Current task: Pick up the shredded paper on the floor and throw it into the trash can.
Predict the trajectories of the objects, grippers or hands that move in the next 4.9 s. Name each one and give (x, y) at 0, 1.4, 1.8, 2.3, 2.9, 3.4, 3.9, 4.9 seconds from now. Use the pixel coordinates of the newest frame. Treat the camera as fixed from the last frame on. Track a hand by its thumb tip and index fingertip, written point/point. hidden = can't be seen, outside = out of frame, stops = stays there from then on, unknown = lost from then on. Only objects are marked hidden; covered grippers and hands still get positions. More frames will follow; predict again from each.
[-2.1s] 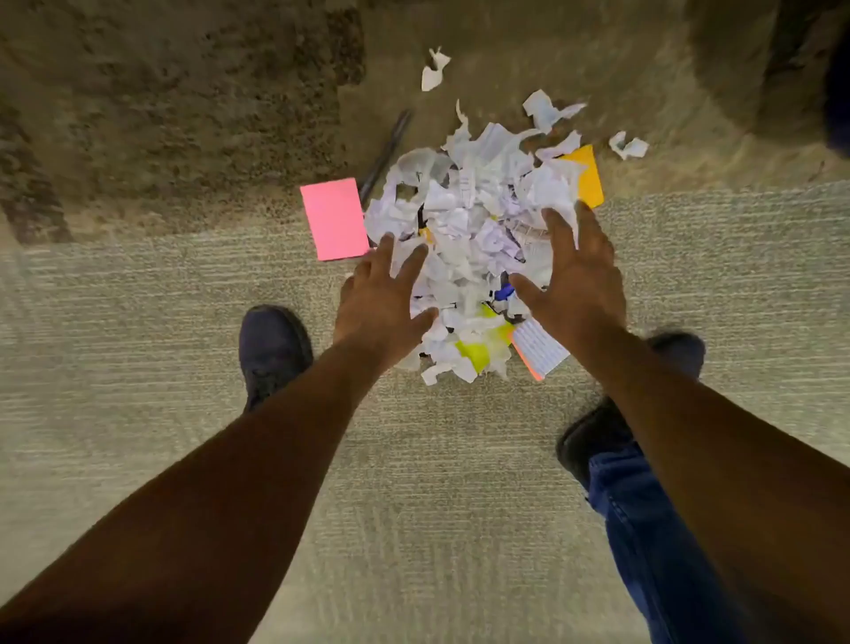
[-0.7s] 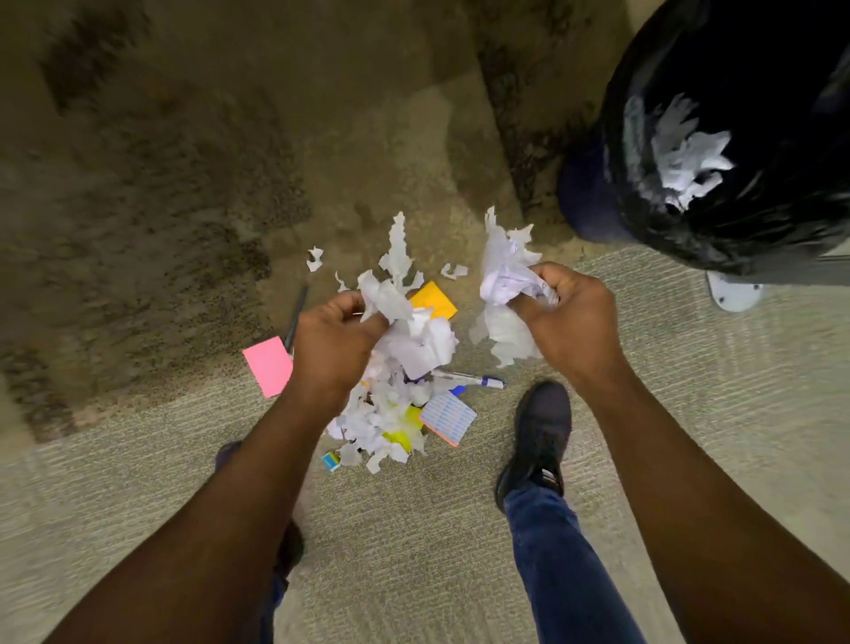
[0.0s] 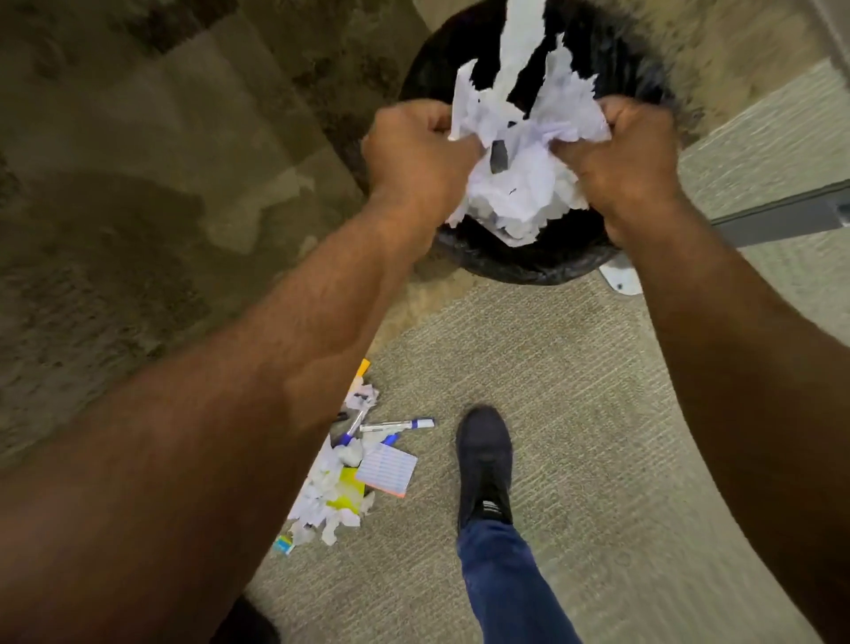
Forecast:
handful of shredded white paper: (219, 435) (219, 435) (219, 435) (240, 444) (169, 417) (357, 149) (517, 154) hidden
handful of shredded white paper: hidden (297, 431) (297, 431) (319, 455) (336, 383) (543, 146) (544, 168) hidden
left hand: (481, 138)/(474, 142) (274, 521)/(240, 471) (283, 464)/(252, 392) (259, 441)/(252, 437) (202, 414)/(197, 408) (406, 169)/(400, 146) (507, 195)/(515, 146) (264, 568)/(233, 518)
right hand: (544, 139)/(555, 124) (316, 504)/(299, 439) (323, 475)/(276, 442) (325, 465)/(312, 454) (323, 382)/(322, 358) (539, 141)/(555, 113) (550, 165)/(574, 123) (324, 549)/(323, 489)

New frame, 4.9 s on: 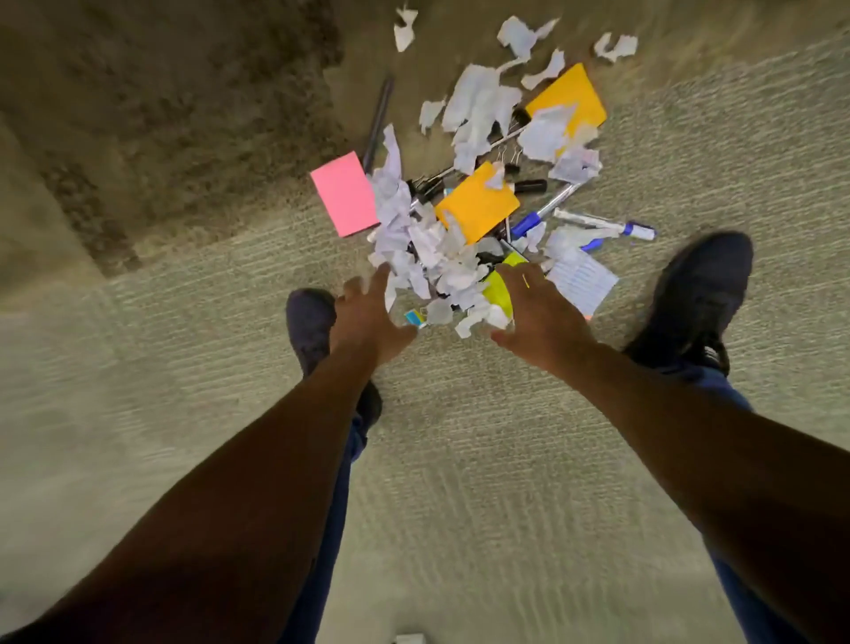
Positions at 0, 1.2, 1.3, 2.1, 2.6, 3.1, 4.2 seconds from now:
bunch of white paper scraps: (401, 246) (404, 225) (415, 189) hidden hidden hidden hidden
bunch of white paper scraps: (452, 266) (499, 223) (536, 188) hidden hidden hidden hidden
torn white paper strips: hidden hidden hidden hidden hidden (410, 127) (403, 172)
bunch of white paper scraps: (478, 109) (478, 109) (478, 109) (478, 109) (478, 109) (478, 109) (451, 142)
left hand: (414, 328)/(384, 265) (415, 238)/(408, 226) (442, 201)/(436, 186) unknown
right hand: (490, 331)/(501, 265) (488, 237)/(495, 217) (525, 200)/(539, 177) unknown

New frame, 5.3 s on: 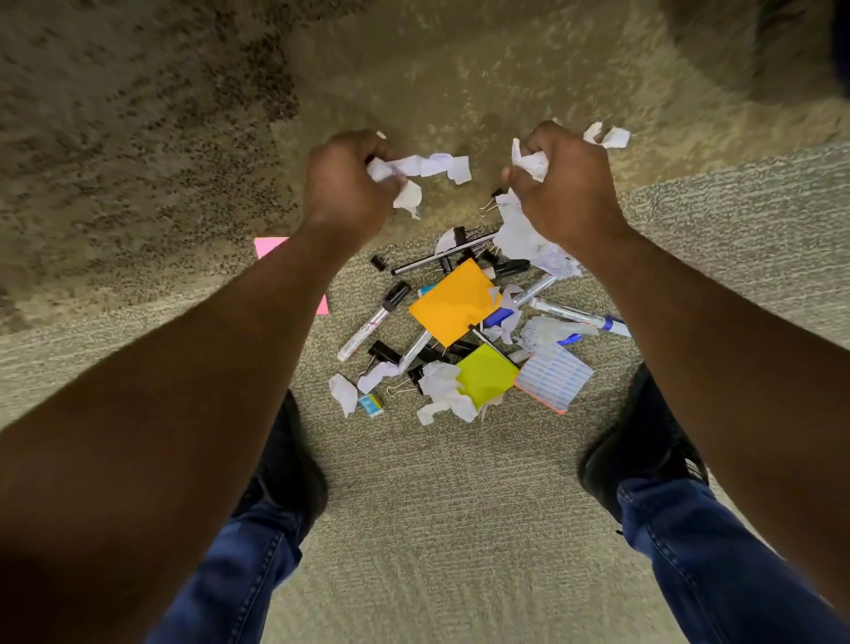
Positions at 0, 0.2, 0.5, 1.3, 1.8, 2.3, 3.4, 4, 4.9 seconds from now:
torn white paper strips: (414, 173) (420, 191) (473, 186) hidden hidden hidden hidden hidden hidden
bunch of white paper scraps: (529, 162) (554, 186) (718, 178) hidden hidden hidden hidden hidden hidden
small wad of paper scraps: (518, 232) (518, 232) (518, 232) (518, 232) (518, 232) (518, 232) (534, 242) (523, 215) (500, 154)
small wad of paper scraps: (558, 262) (558, 262) (558, 262) (558, 262) (558, 262) (558, 262) (550, 258) (635, 151) (714, 124)
left hand: (399, 177)/(395, 167) (417, 204)/(408, 192) (476, 196)/(467, 177) unknown
right hand: (512, 165)/(526, 154) (526, 194)/(543, 195) (661, 167)/(709, 186) unknown

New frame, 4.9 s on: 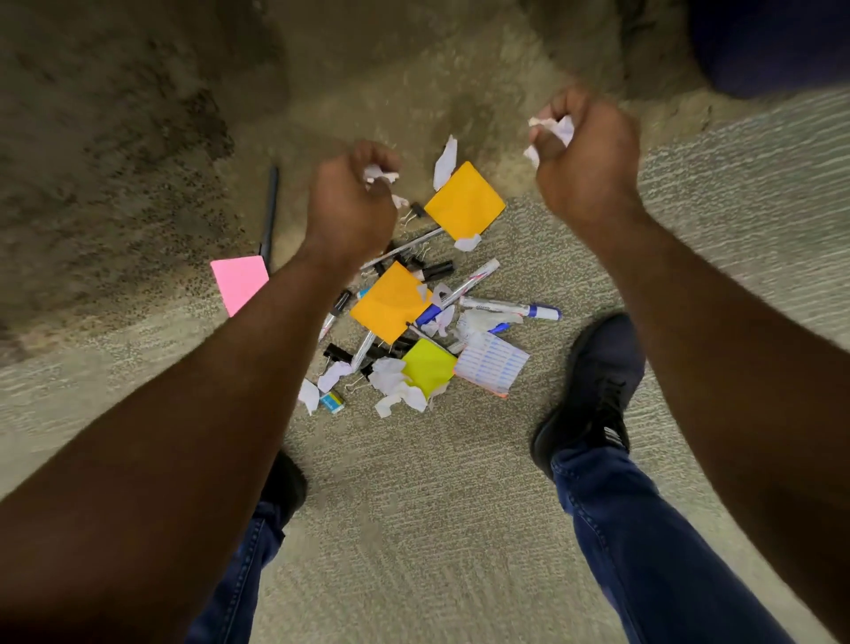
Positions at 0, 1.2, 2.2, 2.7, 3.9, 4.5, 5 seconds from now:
small bunch of paper scraps: hidden hidden (409, 183) (434, 182) (354, 360) (390, 379) (332, 389)
small bunch of paper scraps: hidden hidden hidden (499, 264) (450, 349) (398, 399) (420, 424)
left hand: (374, 182)/(398, 166) outside (391, 182)/(404, 175) (424, 172)/(427, 167) (335, 361)/(355, 356) (372, 383)/(381, 369) (325, 400)/(326, 392)
right hand: (542, 121)/(541, 120) outside (475, 246)/(463, 238) (500, 266)/(494, 257) (454, 356)/(434, 357) (397, 407)/(404, 384) (445, 426)/(432, 413)

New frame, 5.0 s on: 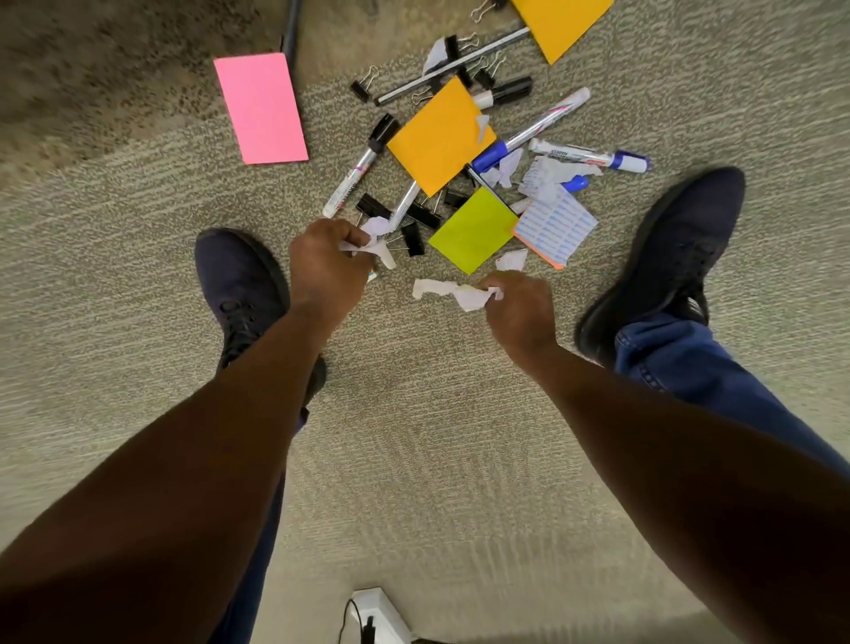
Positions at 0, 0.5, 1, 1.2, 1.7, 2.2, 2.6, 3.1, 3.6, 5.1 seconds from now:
small bunch of paper scraps: (372, 242) (529, 38) hidden hidden hidden hidden hidden hidden hidden hidden
small bunch of paper scraps: (467, 295) (664, 79) hidden hidden hidden hidden hidden hidden hidden hidden
few white paper scraps: hidden (443, 288) (443, 288) (443, 288) (443, 288) (443, 288) (451, 287) (439, 288) (377, 227) outside
few white paper scraps: (511, 260) (511, 260) (511, 260) (511, 260) (511, 260) (511, 260) (502, 273) (505, 226) (509, 169) outside
left hand: (364, 255)/(365, 245) (542, 55)/(544, 13) unknown
right hand: (498, 296)/(481, 284) (651, 96)/(667, 59) unknown

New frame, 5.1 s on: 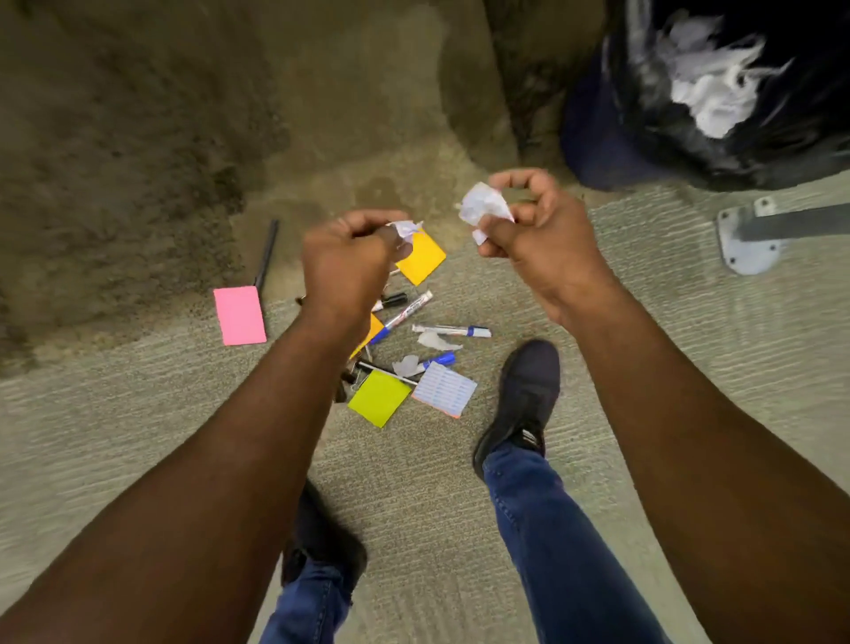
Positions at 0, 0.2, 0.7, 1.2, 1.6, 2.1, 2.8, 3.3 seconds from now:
few white paper scraps: (405, 231) (586, 68) hidden hidden hidden hidden hidden hidden
few white paper scraps: (485, 208) (678, 57) hidden hidden hidden hidden hidden hidden
small white paper scrap: (408, 364) (408, 364) (408, 364) (408, 364) (408, 364) (413, 364) (332, 284) (344, 285)
small white paper scrap: (437, 341) (437, 341) (437, 341) (437, 341) (437, 341) (431, 339) (398, 315) (364, 318)
left hand: (409, 228)/(419, 216) (599, 61)/(599, 84) outside (422, 234)/(437, 232) (406, 360)/(404, 344) (404, 357)/(409, 358) (340, 287)/(335, 276) (345, 281)/(343, 281)
right hand: (493, 210)/(497, 184) (708, 45)/(703, 21) outside (520, 271)/(518, 272) (438, 350)/(449, 338) (437, 337)/(439, 332) (387, 311)/(390, 312) (369, 317)/(363, 312)

